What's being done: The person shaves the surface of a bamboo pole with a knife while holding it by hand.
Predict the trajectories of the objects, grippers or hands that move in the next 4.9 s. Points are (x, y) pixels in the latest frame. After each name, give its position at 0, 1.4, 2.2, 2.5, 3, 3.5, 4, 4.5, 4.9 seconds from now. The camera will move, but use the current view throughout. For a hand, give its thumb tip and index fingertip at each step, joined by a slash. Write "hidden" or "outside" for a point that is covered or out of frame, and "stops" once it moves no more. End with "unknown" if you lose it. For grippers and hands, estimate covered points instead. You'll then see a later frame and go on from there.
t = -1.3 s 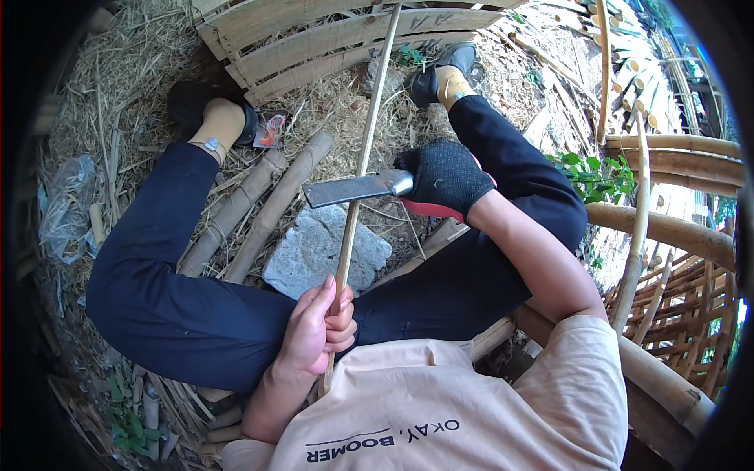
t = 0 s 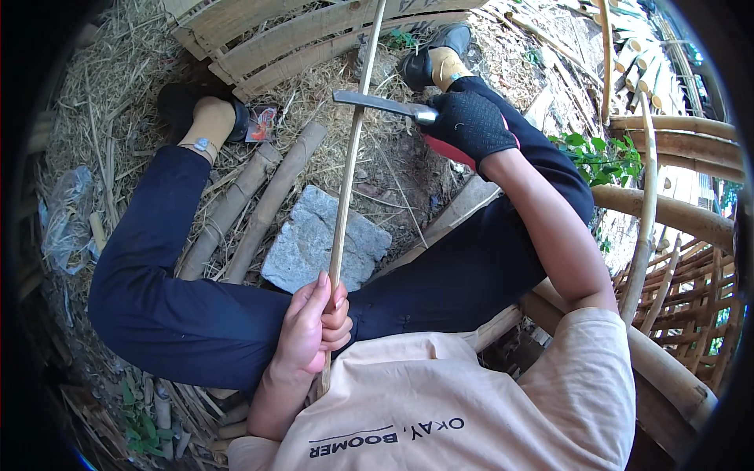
broad-bladed knife: (395, 107) (361, 166) (391, 131) (359, 203) (362, 196) (403, 99) (358, 229) (397, 107) (360, 215)
right hand: (423, 126)/(427, 120) (397, 174)/(407, 160) (406, 151)/(420, 143) (393, 203)/(399, 189) (403, 186)/(403, 172) (432, 116)/(441, 114) (398, 218)/(399, 205) (419, 128)/(435, 124) (400, 201)/(400, 188)

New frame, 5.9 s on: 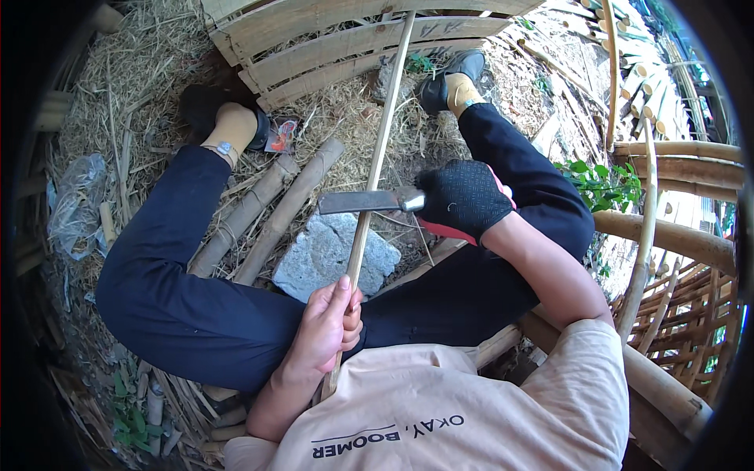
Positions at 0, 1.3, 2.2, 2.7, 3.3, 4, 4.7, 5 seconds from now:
broad-bladed knife: (379, 201) (401, 145) (373, 224) (428, 120) (382, 219) (385, 213) (428, 113) (377, 207)
right hand: (429, 204)/(430, 198) (449, 151)/(449, 149) (413, 223)/(418, 210) (445, 144)/(454, 140) (419, 214)/(423, 201) (415, 215)/(424, 200) (448, 136)/(460, 134) (413, 210)/(416, 195)

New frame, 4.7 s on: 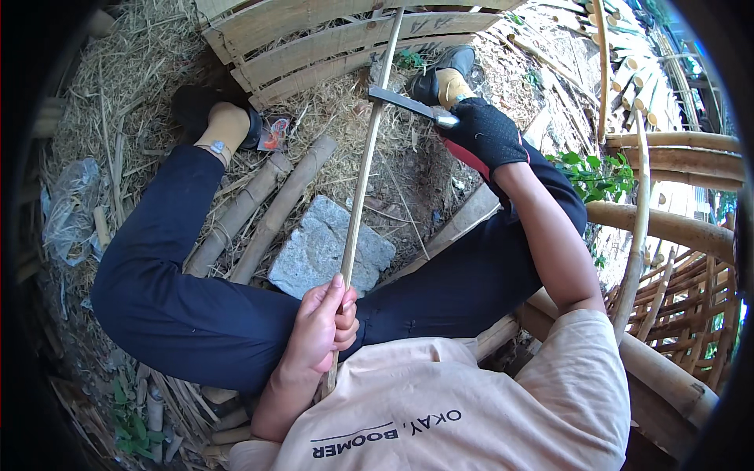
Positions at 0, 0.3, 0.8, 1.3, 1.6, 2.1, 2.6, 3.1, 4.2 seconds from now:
broad-bladed knife: (419, 108) (371, 202) (424, 103) (377, 186) (368, 217) (421, 108) (365, 246) (394, 160) (369, 228)
right hand: (440, 130)/(451, 128) (407, 203)/(409, 189) (443, 127)/(454, 122) (413, 193)/(417, 173) (410, 217)/(413, 202) (440, 129)/(451, 124) (404, 235)/(405, 220) (415, 177)/(430, 168) (404, 224)/(405, 206)

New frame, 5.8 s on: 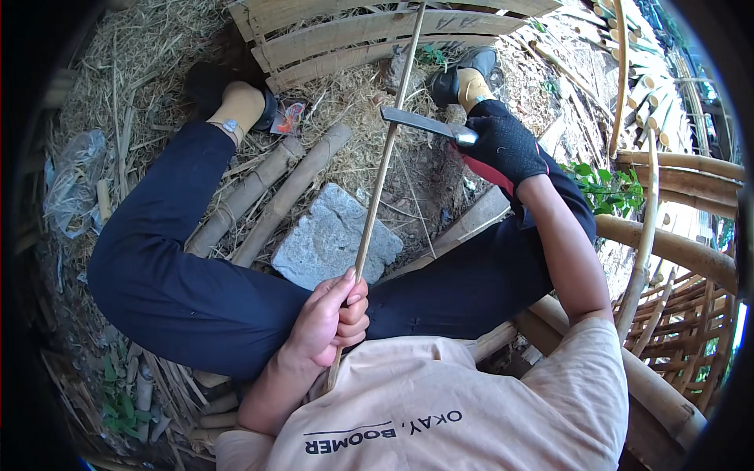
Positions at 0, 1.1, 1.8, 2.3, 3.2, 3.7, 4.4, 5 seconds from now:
broad-bladed knife: (436, 127) (415, 193) (425, 132) (386, 211) (445, 119) (422, 137) (387, 222) (394, 211)
right hand: (455, 138)/(465, 131) (440, 197)/(448, 183) (460, 150)/(460, 147) (425, 219)/(428, 201) (460, 142)/(470, 138) (460, 151)/(461, 147) (423, 219)/(427, 206) (425, 210)/(428, 195)

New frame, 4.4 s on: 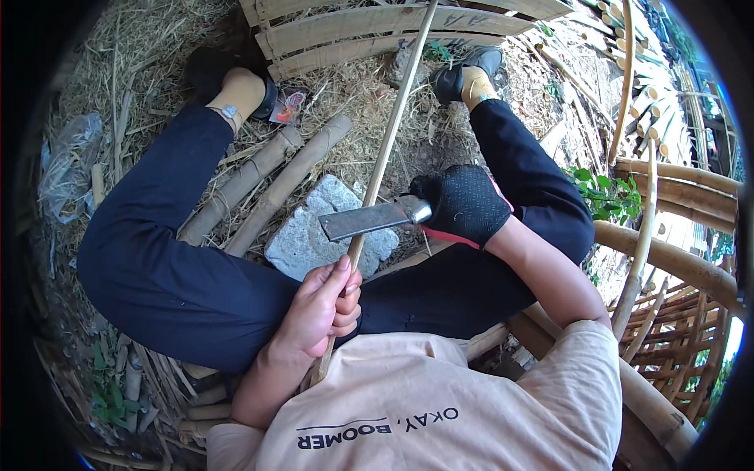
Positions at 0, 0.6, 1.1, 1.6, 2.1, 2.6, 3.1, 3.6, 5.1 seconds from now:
broad-bladed knife: (384, 215) (392, 205) (384, 222) (402, 193) (377, 227) (426, 134) (381, 203) (385, 196) (405, 151)
right hand: (421, 214)/(426, 202) (424, 206)/(427, 190) (424, 207)/(420, 192) (425, 197)/(431, 187) (421, 219)/(415, 202) (451, 149)/(459, 146) (422, 205)/(421, 192) (429, 186)/(427, 172) (429, 164)/(435, 155)

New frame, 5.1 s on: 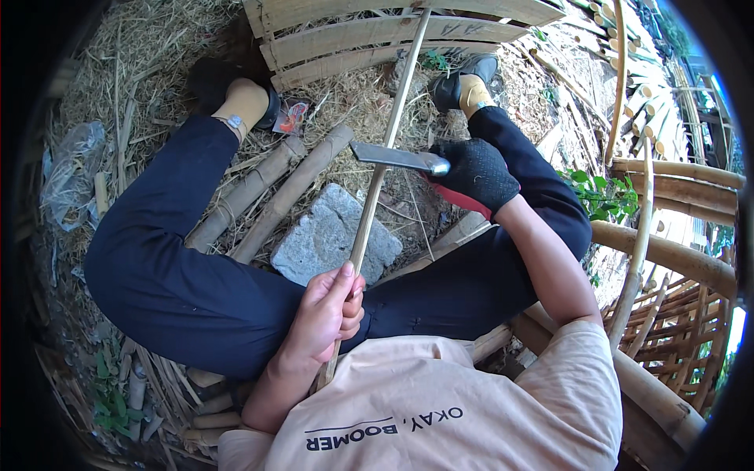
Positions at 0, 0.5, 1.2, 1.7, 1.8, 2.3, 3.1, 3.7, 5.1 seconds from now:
broad-bladed knife: (406, 159) (391, 162) (391, 196) (405, 170) (384, 193) (427, 114) (395, 180) (385, 191) (395, 193)
right hand: (430, 170)/(436, 162) (429, 172)/(432, 164) (422, 193)/(424, 178) (420, 183)/(428, 174) (413, 200)/(418, 188) (448, 138)/(455, 134) (430, 172)/(434, 164) (415, 202)/(422, 191) (429, 183)/(434, 173)

